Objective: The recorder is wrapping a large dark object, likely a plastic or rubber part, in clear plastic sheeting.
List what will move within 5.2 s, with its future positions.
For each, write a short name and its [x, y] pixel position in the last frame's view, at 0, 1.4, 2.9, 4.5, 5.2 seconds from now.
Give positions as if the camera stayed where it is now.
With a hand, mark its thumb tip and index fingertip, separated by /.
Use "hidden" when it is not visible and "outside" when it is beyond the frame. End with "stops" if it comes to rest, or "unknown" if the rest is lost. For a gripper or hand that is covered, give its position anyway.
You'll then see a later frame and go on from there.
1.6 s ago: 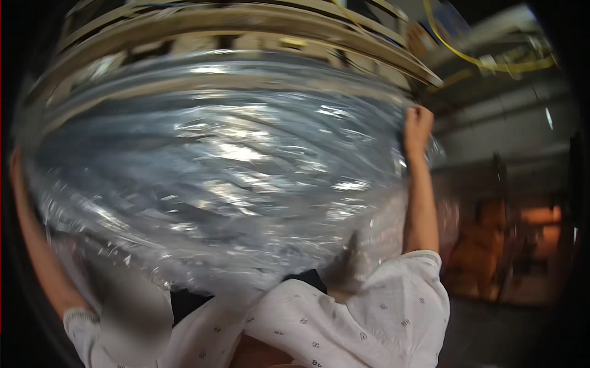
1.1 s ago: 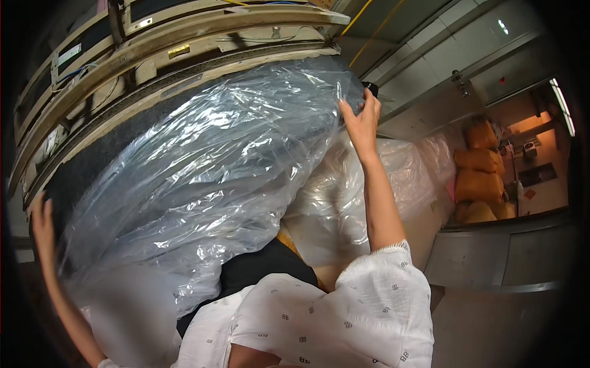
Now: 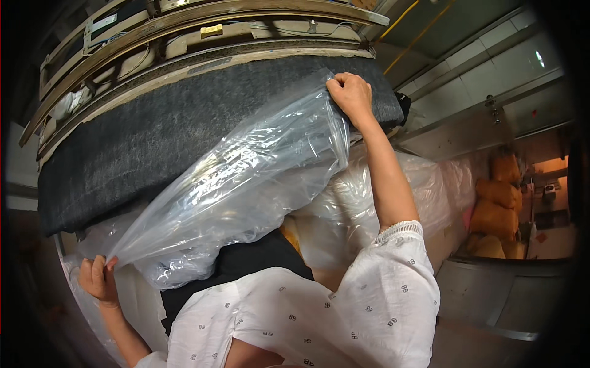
clear plastic bag: [235, 193] [184, 153] [191, 191] [139, 299] [139, 299]
left hand: [109, 259]/[100, 257] [75, 117]/[72, 128] [155, 228]/[161, 223] [92, 341]/[90, 339] [201, 332]/[198, 330]
right hand: [333, 79]/[340, 85] [311, 39]/[326, 41] [244, 230]/[220, 193] [226, 107]/[217, 92] [233, 107]/[223, 92]

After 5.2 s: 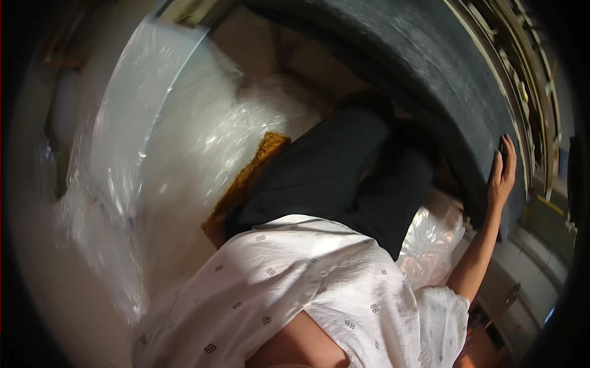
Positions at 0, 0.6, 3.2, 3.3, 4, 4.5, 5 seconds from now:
clear plastic sheet: hidden hidden [393, 122] [392, 120] [377, 93] [372, 80] [383, 59]
large clear plastic sheet: [134, 115] [134, 115] [134, 115] [134, 115] [134, 115] [134, 115] [112, 137]
left hand: [205, 204]/[201, 199] [178, 178]/[178, 175] [354, 7]/outside [355, 8]/outside outside [159, 2]/[154, 10] [156, 78]/[154, 83]
right hand: [500, 151]/[504, 135] [494, 241]/[490, 236] [544, 208]/[544, 208] [546, 207]/[546, 208] [514, 206]/[513, 204] [503, 149]/[506, 130] [507, 136]/[511, 121]

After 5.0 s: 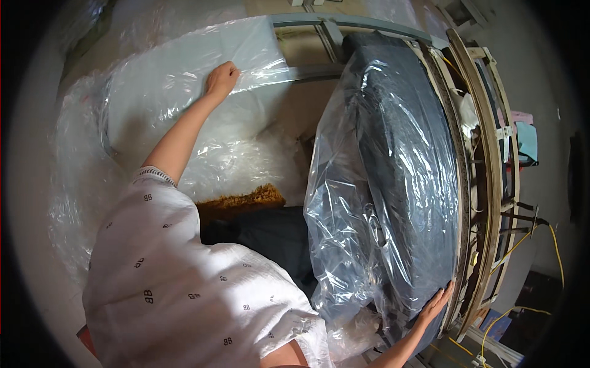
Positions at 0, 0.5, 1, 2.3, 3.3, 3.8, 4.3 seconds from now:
large clear plastic sheet: [184, 78] [177, 77] [189, 109] [341, 320] [365, 280] [388, 245] [390, 226]
left hand: [242, 72]/[237, 73] [231, 64]/[235, 64] [297, 271]/[298, 260] [380, 313]/[383, 307] [400, 151]/[402, 153] [419, 149]/[444, 130] [411, 90]/[411, 61]
right hand: [443, 290]/[453, 282] [465, 263]/[474, 248] [295, 128]/[297, 122] outside [411, 362]/[412, 358] [428, 327]/[423, 327] [421, 323]/[415, 334]

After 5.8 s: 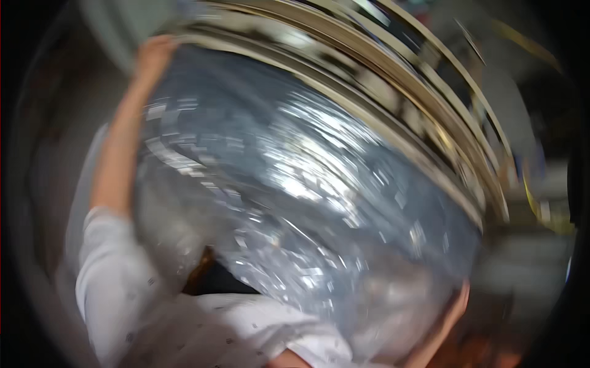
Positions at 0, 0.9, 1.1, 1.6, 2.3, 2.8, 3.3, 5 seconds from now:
clear plastic sheet: [300, 184] [340, 238] [336, 241] [362, 225] [369, 214] [369, 215] [422, 273] [334, 275]
large clear plastic sheet: [295, 193] [339, 231] [335, 234] [350, 217] [357, 211] [357, 211] [403, 264] [382, 281]
left hand: [185, 38]/[184, 42] [85, 66]/[86, 61] [84, 83]/[85, 78] [157, 31]/[155, 31] [171, 19]/[169, 22] [163, 17]/[165, 22] [360, 76]/[364, 56] [142, 52]/[142, 54]
right hand: [465, 303]/[465, 297] [459, 225]/[460, 226] [460, 223]/[463, 218] [482, 218]/[481, 217] [485, 215]/[485, 221] [491, 220]/[483, 223] [481, 267]/[475, 274] [499, 272]/[500, 263]

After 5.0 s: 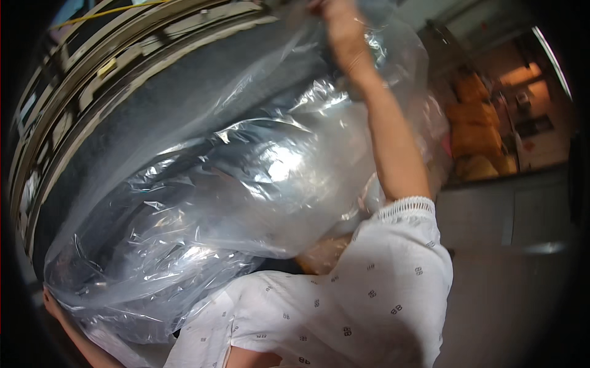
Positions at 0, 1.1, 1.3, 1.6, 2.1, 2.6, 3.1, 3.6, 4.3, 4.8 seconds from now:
clear plastic sheet: [184, 239] [122, 233] [117, 235] [137, 220] [161, 204] [160, 216] [161, 214] [167, 196] [167, 198] [167, 211]
large clear plastic sheet: [249, 175] [134, 268] [132, 277] [127, 279] [148, 260] [135, 246] [138, 242] [184, 263] [177, 195] [178, 196]
left hand: [42, 286]/[44, 285] [33, 261]/[36, 259] [32, 261]/[35, 259] [32, 256]/[35, 254] [33, 257]/[34, 254] [33, 256]/[34, 253] [34, 253]/[35, 252] [35, 249]/[36, 250] [40, 271]/[40, 270] [41, 275]/[40, 273]
right hand: [327, 10]/[321, 5] [62, 238]/[49, 214] [103, 282]/[76, 276] [238, 193]/[221, 194] [183, 238]/[188, 231] [171, 125]/[176, 125] [204, 172]/[189, 168] [483, 146]/[472, 123] [269, 86]/[269, 69] [259, 139]/[306, 106]

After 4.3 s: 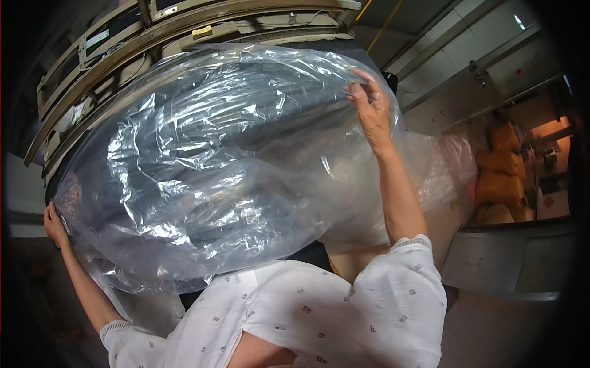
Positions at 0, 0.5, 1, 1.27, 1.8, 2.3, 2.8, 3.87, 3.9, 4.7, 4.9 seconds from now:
clear plastic sheet: [207, 179] [203, 192] [205, 194] [205, 183] [208, 199] [202, 167] [206, 159] [198, 159] [200, 162] [177, 264] [189, 259]
large clear plastic sheet: [240, 166] [242, 165] [243, 163] [231, 170] [225, 188] [206, 166] [214, 157] [224, 151] [225, 153] [305, 175] [298, 138]
left hand: [50, 205]/[50, 205] [49, 210]/[48, 207] [49, 212]/[49, 209] [46, 222]/[44, 217] [54, 281]/[53, 275] [42, 200]/[43, 198] [44, 173]/[44, 173] [37, 178]/[32, 168] [46, 150]/[43, 138] [33, 234]/[34, 232] [42, 263]/[44, 263]
right hand: [350, 90]/[350, 77] [350, 120]/[395, 99] [439, 68]/[427, 68] [331, 64]/[334, 63] [310, 63]/[312, 59] [318, 32]/[319, 33] [322, 28]/[330, 30] [308, 60]/[315, 69] [307, 62]/[315, 72] [437, 115]/[439, 118] [433, 23]/[449, 26]

